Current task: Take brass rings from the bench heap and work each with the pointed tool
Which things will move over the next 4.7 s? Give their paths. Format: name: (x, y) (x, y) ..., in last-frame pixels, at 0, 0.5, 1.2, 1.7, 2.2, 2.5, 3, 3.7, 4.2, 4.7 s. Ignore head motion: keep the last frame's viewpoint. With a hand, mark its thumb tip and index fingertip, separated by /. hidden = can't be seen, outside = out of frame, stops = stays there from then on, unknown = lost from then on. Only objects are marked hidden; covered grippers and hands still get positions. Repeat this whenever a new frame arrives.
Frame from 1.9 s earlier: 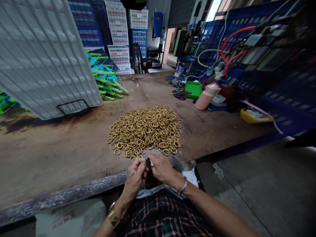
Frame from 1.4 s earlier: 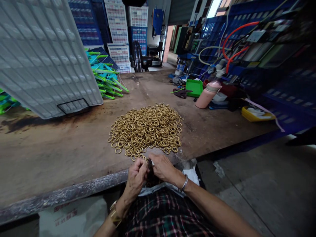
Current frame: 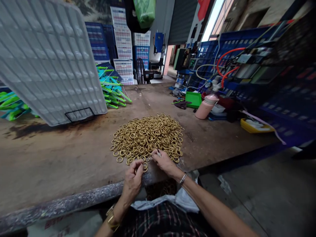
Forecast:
small pointed trimming tool: (159, 153) (165, 164) (163, 169) (162, 179) (158, 183) (154, 168) (149, 161) (160, 165) (163, 168) (162, 179)
brass ring: (153, 157) (155, 170) (155, 176) (155, 179) (153, 182) (152, 185) hidden hidden hidden hidden
bunch of brass rings: hidden hidden hidden hidden hidden (147, 204) (137, 192) hidden hidden hidden
brass ring: hidden hidden hidden hidden hidden hidden hidden (151, 171) (155, 175) (160, 176)
right hand: (152, 153)/(153, 157) (155, 166)/(159, 168) (156, 170)/(158, 175) (159, 179)/(156, 180) (161, 183)/(157, 179) (156, 171)/(154, 168) (150, 163)/(149, 162) (151, 166)/(154, 172) (157, 166)/(158, 175) (164, 183)/(159, 179)

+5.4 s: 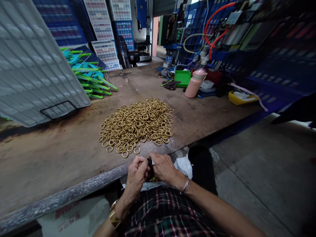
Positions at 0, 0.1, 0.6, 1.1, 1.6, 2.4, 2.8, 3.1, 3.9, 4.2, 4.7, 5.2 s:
small pointed trimming tool: (152, 163) (152, 163) (141, 150) (141, 148) (153, 146) (154, 149) (149, 158) (149, 158) (147, 146) (143, 145) (151, 145) (152, 146)
bunch of brass rings: hidden hidden (137, 180) (130, 174) hidden hidden hidden hidden (140, 174) (135, 172) hidden hidden
brass ring: hidden hidden hidden (138, 151) (144, 155) (146, 156) (144, 157) (144, 157) (145, 160) hidden hidden hidden
left hand: (149, 160)/(147, 164) (149, 161)/(146, 164) (140, 165)/(145, 172) (133, 161)/(134, 160) (143, 157)/(143, 153) (145, 156)/(146, 162) (144, 155)/(144, 161) (143, 155)/(144, 161) (143, 158)/(146, 166) (138, 156)/(140, 159) (136, 152)/(136, 154) (140, 156)/(142, 158)
right hand: (155, 164)/(150, 161) (154, 163)/(151, 161) (140, 152)/(141, 148) (141, 149)/(140, 147) (144, 151)/(146, 151) (148, 150)/(148, 156) (152, 161)/(147, 159) (152, 160)/(147, 158) (150, 148)/(146, 144) (147, 145)/(144, 142) (143, 147)/(145, 150) (143, 149)/(146, 153)

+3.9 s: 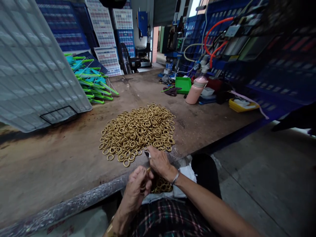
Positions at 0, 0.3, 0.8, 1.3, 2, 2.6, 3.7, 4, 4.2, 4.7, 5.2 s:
small pointed trimming tool: (149, 154) (145, 153) (154, 154) (155, 156) (154, 157) (151, 168) (152, 169) (151, 171) (151, 171) (151, 149) (144, 144)
bunch of brass rings: (143, 186) (138, 184) hidden hidden (143, 183) hidden hidden hidden hidden (147, 194) hidden
brass ring: hidden hidden (145, 157) (145, 164) (146, 165) (145, 168) (146, 170) (146, 171) (146, 171) hidden hidden
left hand: (146, 169)/(149, 178) (141, 167)/(143, 170) (139, 162)/(138, 163) (143, 166)/(144, 168) (145, 166)/(147, 171) (144, 166)/(145, 173) (145, 171)/(144, 178) (146, 171)/(144, 178) (147, 173)/(145, 180) (153, 180)/(152, 182) (150, 179)/(150, 176)
right hand: (153, 157)/(148, 152) (149, 153)/(146, 150) (146, 156)/(148, 160) (145, 158)/(149, 163) (147, 159)/(148, 166) (153, 171)/(148, 169) (156, 171)/(150, 169) (154, 172)/(149, 171) (155, 171)/(150, 170) (151, 152)/(147, 148) (146, 146)/(144, 144)

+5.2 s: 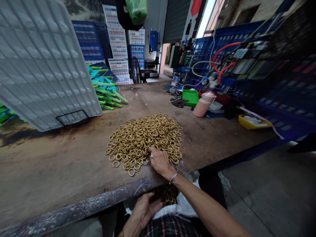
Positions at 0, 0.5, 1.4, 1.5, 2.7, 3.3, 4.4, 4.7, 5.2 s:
small pointed trimming tool: (151, 154) (161, 154) (167, 171) (166, 173) (156, 177) (154, 161) (157, 172) (158, 171) (154, 178)
brass ring: hidden (154, 159) (157, 183) (157, 182) (155, 181) (147, 181) hidden hidden hidden
left hand: (155, 192)/(154, 189) (152, 192)/(153, 193) (156, 185)/(158, 184) (156, 184)/(158, 186) (157, 181)/(156, 190) (149, 177)/(149, 177) (148, 176)/(149, 182) (148, 178)/(148, 184) (147, 177)/(146, 182)
right hand: (153, 156)/(150, 153) (154, 154)/(153, 157) (159, 177)/(158, 179) (158, 176)/(159, 182) (161, 180)/(156, 176) (158, 163)/(156, 158) (151, 173)/(151, 176) (151, 171)/(151, 176) (155, 182)/(150, 181)

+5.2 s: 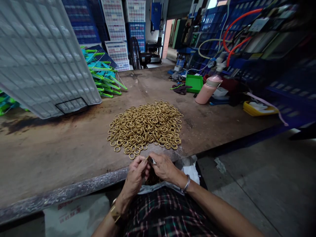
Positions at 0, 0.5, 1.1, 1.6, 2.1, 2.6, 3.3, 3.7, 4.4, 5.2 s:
small pointed trimming tool: (153, 161) (152, 159) (144, 147) (149, 148) (152, 153) (151, 149) (148, 153) (151, 148) stops
brass ring: (147, 159) (148, 162) (138, 162) hidden hidden hidden hidden hidden hidden hidden
small bunch of brass rings: hidden hidden (136, 171) (136, 166) (140, 164) hidden hidden (138, 164) (137, 165) (140, 167)
left hand: (146, 159)/(145, 164) (149, 164)/(148, 171) (139, 161)/(140, 158) (139, 153)/(138, 156) (144, 152)/(144, 154) (145, 151)/(145, 155) (146, 154)/(145, 159) (140, 150)/(142, 155) (141, 153)/(139, 154) (142, 153)/(142, 156)
right hand: (154, 164)/(150, 163) (156, 161)/(152, 158) (145, 149)/(145, 147) (148, 149)/(146, 147) (148, 152)/(146, 152) (145, 146)/(144, 151) (151, 155)/(147, 152) (146, 149)/(145, 155) (144, 151)/(143, 154) (148, 150)/(145, 153)

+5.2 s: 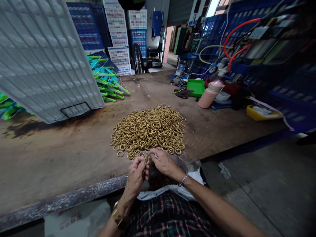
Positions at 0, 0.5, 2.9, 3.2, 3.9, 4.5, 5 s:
small pointed trimming tool: (155, 155) (151, 161) (156, 147) (156, 149) (153, 153) (149, 160) (149, 152)
brass ring: hidden hidden (146, 153) (146, 155) (146, 159) (143, 159) (142, 165)
right hand: (151, 155)/(149, 158) (153, 164)/(149, 162) (147, 150)/(148, 151) (147, 149)/(149, 154) (145, 153)/(148, 161) (152, 162)/(148, 160) (152, 154)/(148, 152)

